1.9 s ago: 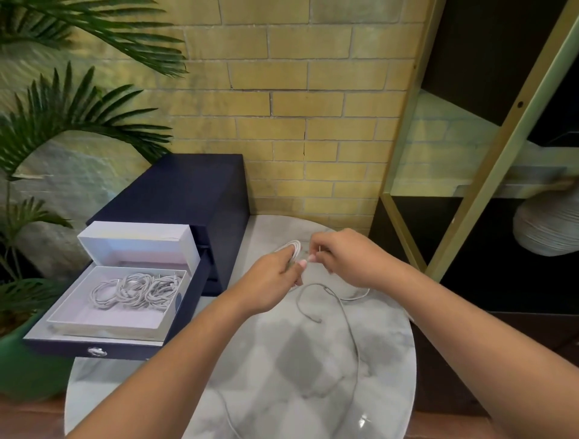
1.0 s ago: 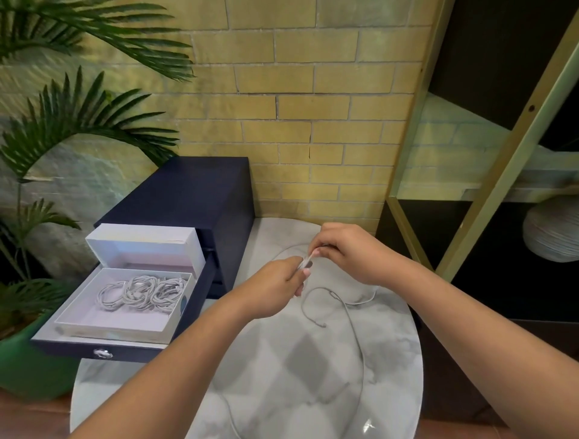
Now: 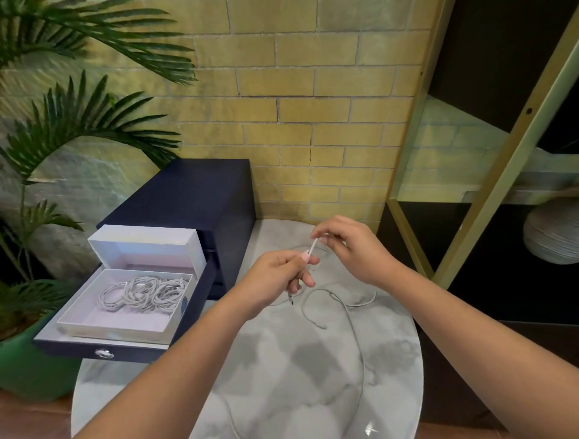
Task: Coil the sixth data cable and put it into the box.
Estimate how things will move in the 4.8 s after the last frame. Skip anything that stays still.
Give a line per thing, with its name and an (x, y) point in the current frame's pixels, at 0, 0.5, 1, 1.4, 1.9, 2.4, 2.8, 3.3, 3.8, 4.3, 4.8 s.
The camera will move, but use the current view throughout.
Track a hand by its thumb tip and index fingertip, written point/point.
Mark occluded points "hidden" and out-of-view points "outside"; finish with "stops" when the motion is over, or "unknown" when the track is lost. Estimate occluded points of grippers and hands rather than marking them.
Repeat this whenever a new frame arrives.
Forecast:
white data cable: (308, 255) (301, 265) (291, 266) (303, 258) (305, 247) (294, 253) (301, 263) (300, 269) (299, 267) (303, 270) (305, 269)
left hand: (307, 253)/(319, 261) (302, 245)/(322, 262) (292, 248)/(311, 258) (309, 260)/(321, 258) (307, 243)/(323, 230) (297, 257)/(302, 246) (309, 268)/(310, 261) (310, 271)/(313, 282) (307, 267)/(310, 279) (302, 262)/(300, 263) (300, 261)/(301, 261)
right hand: (324, 238)/(312, 238) (315, 243)/(306, 242) (312, 237)/(304, 237) (320, 236)/(313, 236) (315, 268)/(315, 290) (302, 296)/(311, 309) (317, 262)/(317, 274) (311, 266)/(309, 260) (307, 263)/(306, 255) (309, 265)/(310, 258) (309, 275)/(302, 259)

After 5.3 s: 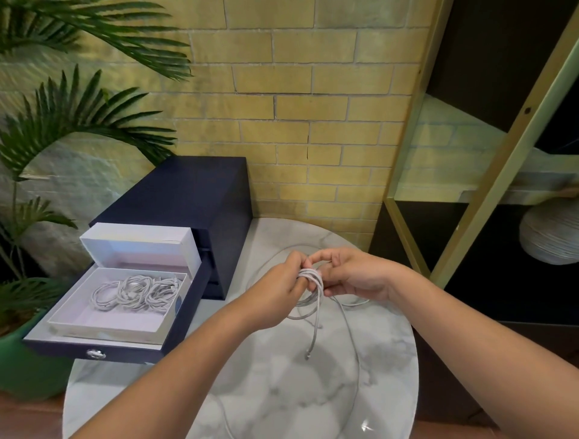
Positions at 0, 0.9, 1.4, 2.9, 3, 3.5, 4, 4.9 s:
white data cable: (312, 282) (314, 293) (307, 291) (298, 286) (294, 285) (296, 284) (302, 267) (305, 277)
left hand: (306, 275)/(310, 276) (309, 282)/(312, 286) (305, 275)/(305, 279) (296, 289)/(293, 276) (293, 287)/(292, 273) (290, 273)/(289, 275) (312, 257)/(297, 261) (303, 249)/(300, 267)
right hand: (311, 277)/(299, 271) (316, 286)/(304, 259) (317, 281)/(302, 263) (312, 256)/(312, 260) (304, 257)/(306, 260) (301, 294)/(300, 268) (301, 273)/(316, 279) (304, 273)/(309, 270)

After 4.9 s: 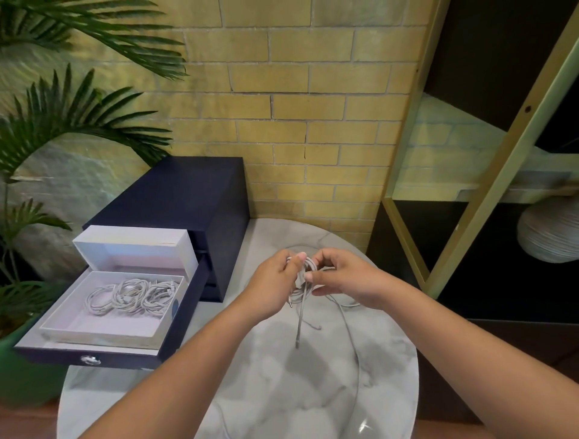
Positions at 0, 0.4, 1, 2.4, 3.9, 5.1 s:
white data cable: (304, 279) (307, 281) (307, 282) (305, 286) (302, 285) (316, 285)
left hand: (303, 251)/(300, 270) (302, 252)/(301, 271) (304, 254)/(301, 273) (308, 259)/(300, 278) (304, 257)/(297, 276) (319, 260)/(315, 279)
right hand: (303, 276)/(308, 272) (314, 269)/(302, 274) (308, 275)/(314, 267) (319, 262)/(312, 261) (323, 256)/(320, 256) (319, 271)/(319, 257)

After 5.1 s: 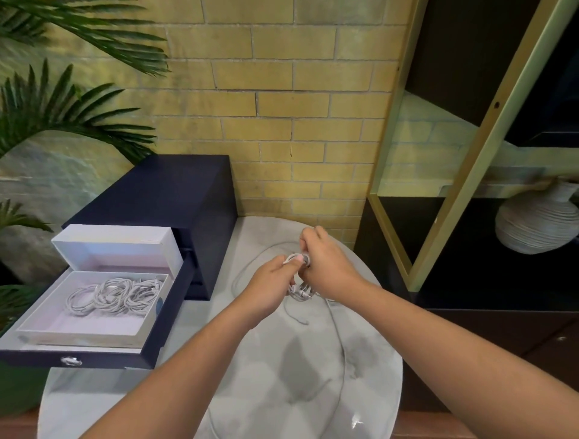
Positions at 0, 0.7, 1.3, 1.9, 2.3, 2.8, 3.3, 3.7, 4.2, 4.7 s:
white data cable: (299, 279) (271, 277) (236, 276) (227, 284) (228, 283) (229, 296) (231, 288) (235, 286) (248, 276) (240, 278)
left hand: (302, 254)/(298, 272) (276, 277)/(273, 270) (235, 260)/(239, 272) (225, 263)/(229, 280) (227, 260)/(228, 279) (242, 272)/(228, 285) (236, 264)/(224, 276) (234, 252)/(234, 270) (248, 290)/(250, 275) (243, 276)/(236, 276)
right hand: (303, 265)/(303, 252) (289, 276)/(276, 269) (257, 274)/(253, 278) (233, 289)/(230, 291) (236, 291)/(228, 294) (237, 296)/(241, 299) (257, 283)/(255, 279) (240, 286)/(242, 283) (255, 277)/(262, 266) (246, 276)/(246, 263)

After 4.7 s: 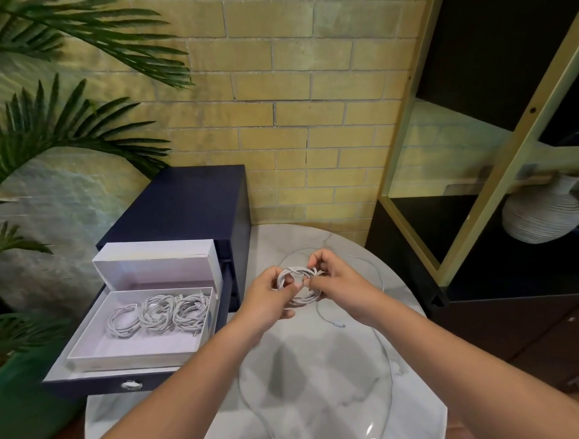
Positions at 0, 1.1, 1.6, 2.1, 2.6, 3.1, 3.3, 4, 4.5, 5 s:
white data cable: (299, 284) (308, 277) (298, 265) (212, 279) (128, 311) (135, 317) (137, 317) (139, 315) (142, 310) (139, 309)
left hand: (301, 282)/(295, 283) (301, 255)/(304, 270) (291, 259)/(295, 279) (193, 278)/(190, 278) (96, 301)/(96, 307) (102, 298)/(98, 307) (109, 303)/(102, 308) (126, 324)/(136, 298) (124, 328)/(131, 303) (138, 323)/(125, 316)
right hand: (306, 282)/(306, 269) (320, 283)/(318, 266) (306, 278)/(307, 259) (199, 295)/(200, 291) (190, 328)/(199, 295) (190, 333)/(199, 304) (191, 333)/(199, 305) (191, 334)/(198, 309) (187, 325)/(198, 291) (194, 316)/(199, 288)

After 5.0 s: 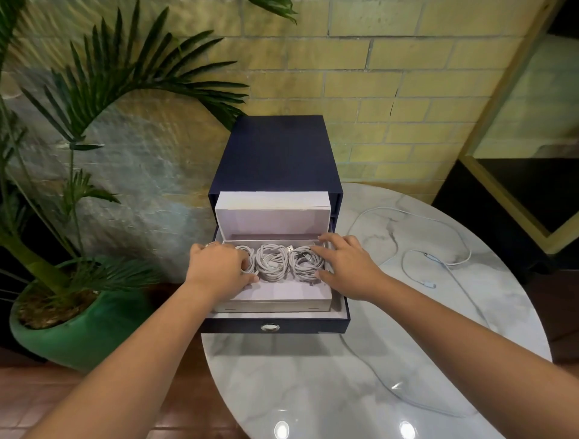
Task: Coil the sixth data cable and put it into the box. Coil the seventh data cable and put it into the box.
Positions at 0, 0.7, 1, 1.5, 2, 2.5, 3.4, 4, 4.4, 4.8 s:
white data cable: (246, 259) (250, 259) (233, 263) stops
light grey data cable: (470, 414) (470, 414) (470, 414) (470, 414) (461, 387) (457, 378) (498, 356) (488, 373) (527, 360) (510, 339)
left hand: (259, 272)/(243, 265) (265, 270)/(249, 258) (314, 244)/(301, 253) (424, 263)/(421, 262) (427, 274)/(397, 272) (417, 285)/(408, 271) (471, 205)/(490, 223) (450, 198)/(460, 196) (438, 215)/(434, 227) (443, 222)/(449, 219)
right hand: (313, 268)/(310, 242) (316, 264)/(313, 240) (363, 254)/(357, 249) (453, 269)/(448, 267) (451, 283)/(451, 269) (466, 272)/(450, 265) (467, 236)/(454, 236) (452, 274)/(449, 289) (472, 253)/(466, 264) (474, 236)/(459, 242)

